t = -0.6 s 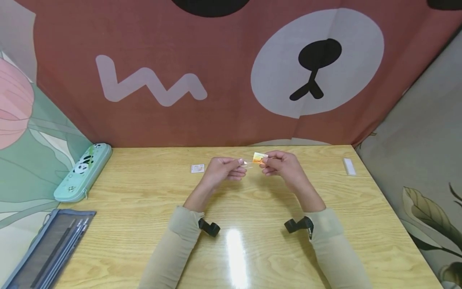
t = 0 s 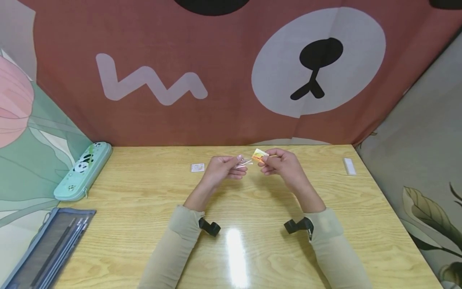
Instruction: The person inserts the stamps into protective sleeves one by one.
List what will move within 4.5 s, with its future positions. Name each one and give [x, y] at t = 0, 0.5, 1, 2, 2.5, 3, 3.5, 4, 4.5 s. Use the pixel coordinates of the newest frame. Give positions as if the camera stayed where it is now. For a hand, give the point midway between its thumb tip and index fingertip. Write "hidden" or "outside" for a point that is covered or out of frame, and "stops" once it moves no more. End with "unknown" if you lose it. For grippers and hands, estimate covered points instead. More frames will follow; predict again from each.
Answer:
orange and yellow stamp: [261, 156] [258, 160] [257, 164] [254, 165] [256, 162] [255, 163] stops
clear plastic stamp sleeve: [244, 161] [244, 161] [243, 161] [250, 165] stops
left hand: [246, 160] [246, 159] [246, 159] [251, 161] [253, 161] [254, 163] stops
right hand: [265, 157] [263, 162] [262, 167] [260, 162] stops

